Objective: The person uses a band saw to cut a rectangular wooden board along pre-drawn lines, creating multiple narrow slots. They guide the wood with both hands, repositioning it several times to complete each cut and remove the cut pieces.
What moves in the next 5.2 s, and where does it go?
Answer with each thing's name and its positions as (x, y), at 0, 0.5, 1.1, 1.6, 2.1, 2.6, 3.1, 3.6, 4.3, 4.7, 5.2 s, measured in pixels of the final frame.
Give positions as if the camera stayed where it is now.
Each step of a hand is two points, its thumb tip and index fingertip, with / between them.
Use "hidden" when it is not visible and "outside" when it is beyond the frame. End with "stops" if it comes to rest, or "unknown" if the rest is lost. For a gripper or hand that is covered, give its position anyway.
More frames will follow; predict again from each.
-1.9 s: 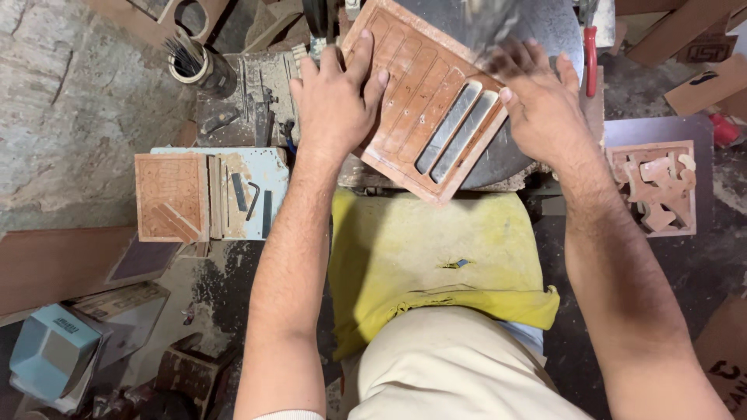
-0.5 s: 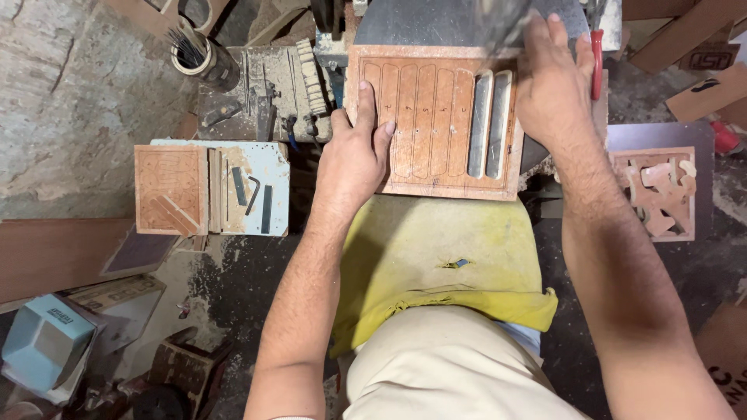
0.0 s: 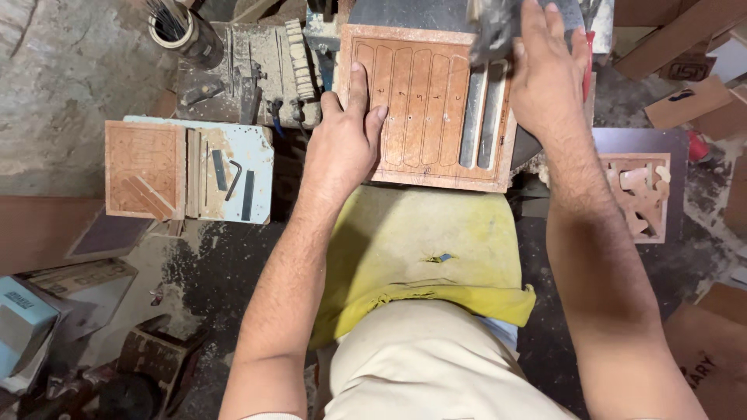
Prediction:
slotted wooden board: (427, 108) (428, 106) (428, 99) (429, 93) (431, 88) (432, 81) (431, 73) (433, 66) (435, 57) (435, 52) (435, 46)
left hand: (382, 110)/(354, 66) (384, 105)/(354, 61) (384, 99)/(355, 55) (385, 93)/(354, 50) (385, 88)/(354, 46) (385, 82)/(354, 37) (385, 72)/(354, 28) (386, 63)/(356, 18) (389, 52)/(357, 7) (387, 46)/(357, 0) (388, 39)/outside
right hand: (522, 54)/(526, 16) (518, 53)/(532, 1) (525, 44)/(523, 10) (527, 39)/outside (526, 31)/(525, 1) (535, 40)/(529, 2) (529, 22)/outside (530, 23)/outside (532, 6)/outside outside (526, 8)/outside

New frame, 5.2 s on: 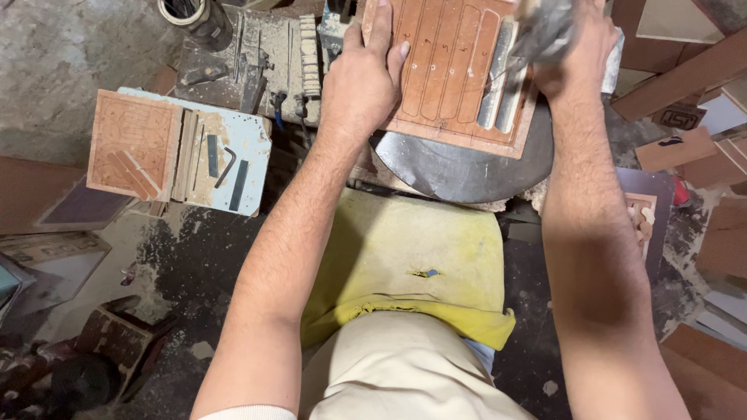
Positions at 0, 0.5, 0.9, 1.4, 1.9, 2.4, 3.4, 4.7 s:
slotted wooden board: (448, 62) (451, 56) (452, 51) (453, 44) (454, 38) (449, 39) (445, 44) (428, 82)
left hand: (403, 48)/outside (403, 43)/outside (406, 38)/outside (409, 30)/outside (408, 24)/outside (404, 29)/outside (402, 32)/outside (412, 115)/(417, 72)
right hand: (540, 38)/outside (560, 22)/(560, 1) (559, 9)/(562, 1) (566, 5)/outside outside (502, 113)/(520, 88) (500, 110)/(529, 70) (520, 87)/(516, 77)

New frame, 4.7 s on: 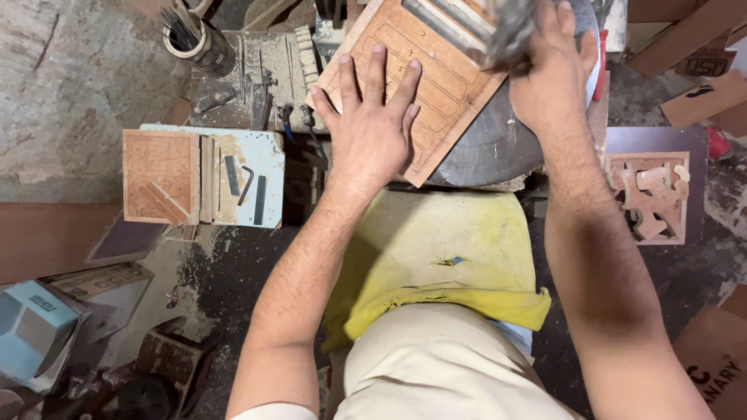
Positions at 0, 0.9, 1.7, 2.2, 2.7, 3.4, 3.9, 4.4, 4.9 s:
slotted wooden board: (427, 72) (426, 86) (419, 81) (418, 94) (424, 107) (439, 117) (447, 123) (468, 130) (480, 129)
left hand: (415, 108)/(414, 65) (428, 132)/(421, 89) (439, 102)/(436, 54) (457, 59)/(472, 20) (451, 61)/(459, 20) (434, 70)/(435, 28) (437, 87)/(419, 43) (446, 103)/(414, 59) (456, 109)/(441, 44)
right hand: (522, 61)/(517, 53) (508, 65)/(512, 52) (502, 55)/(513, 27) (497, 60)/(524, 2) (490, 90)/(492, 68) (493, 78)/(495, 61) (501, 82)/(499, 61) (503, 66)/(497, 58) (501, 71)/(502, 37)

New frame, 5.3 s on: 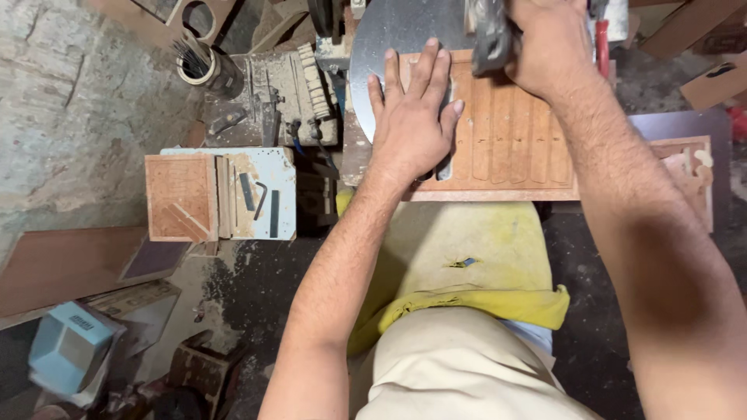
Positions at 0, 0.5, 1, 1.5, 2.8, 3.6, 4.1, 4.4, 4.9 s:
slotted wooden board: (487, 125) (489, 124) (502, 118) (502, 115) (499, 113) (502, 106) (504, 98) (504, 95) (504, 90)
left hand: (457, 106)/(444, 53) (460, 105)/(446, 51) (463, 100)/(449, 46) (463, 95)/(449, 42) (465, 97)/(454, 41) (467, 89)/(454, 35) (468, 82)/(455, 27) (467, 79)/(455, 23) (466, 73)/(452, 18)
right hand: (500, 56)/(504, 20) (566, 133)/(586, 89) (573, 133)/(596, 91) (572, 124)/(595, 79) (570, 135)/(590, 87) (577, 121)/(594, 76) (579, 111)/(592, 66) (578, 108)/(592, 64) (577, 103)/(594, 60)

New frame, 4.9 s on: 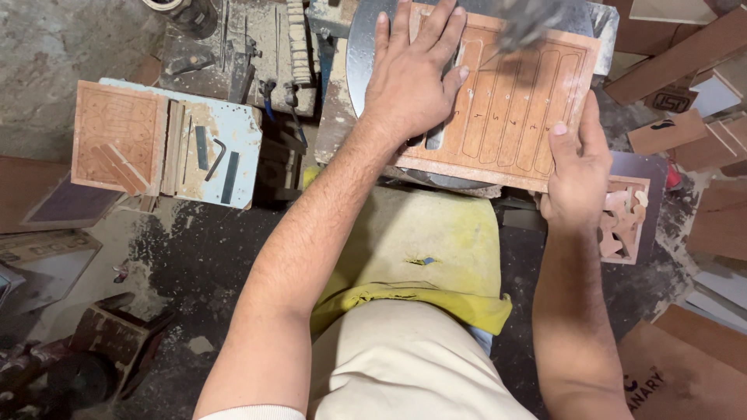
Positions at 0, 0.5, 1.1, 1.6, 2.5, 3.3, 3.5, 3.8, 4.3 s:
slotted wooden board: (493, 97) (485, 116) (493, 98) (491, 97) (492, 94) (497, 81) stops
left hand: (460, 71)/(458, 11) (456, 91)/(458, 28) (464, 73)/(465, 10) (463, 75)/(460, 12) (463, 72)/(461, 10) (467, 57)/outside stops
right hand: (557, 124)/(579, 87) (548, 150)/(571, 105) (556, 134)/(581, 92) (557, 129)/(581, 87) (555, 129)/(578, 88) (560, 113)/(587, 74) (560, 111)/(589, 75) (559, 110)/(588, 72) (555, 114)/(582, 74)

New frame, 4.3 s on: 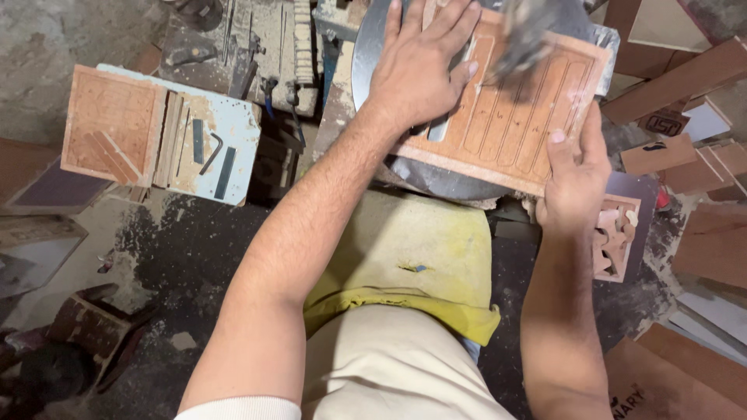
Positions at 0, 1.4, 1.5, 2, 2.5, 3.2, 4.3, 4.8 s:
slotted wooden board: (495, 93) (495, 95) (491, 101) (479, 126) (476, 131) (475, 119) (496, 101) (514, 109)
left hand: (471, 65)/(473, 1) (470, 68)/(476, 3) (466, 76)/(471, 13) (454, 100)/(458, 41) (451, 102)/(456, 43) (451, 93)/(456, 34) (411, 98)/(410, 82) (221, 149)/(208, 151)
right hand: (554, 130)/(582, 92) (560, 134)/(579, 96) (571, 141)/(577, 104) (565, 82)/(542, 68) (567, 63)/(542, 53) (536, 164)/(541, 150) (559, 160)/(565, 120) (567, 167)/(557, 144)

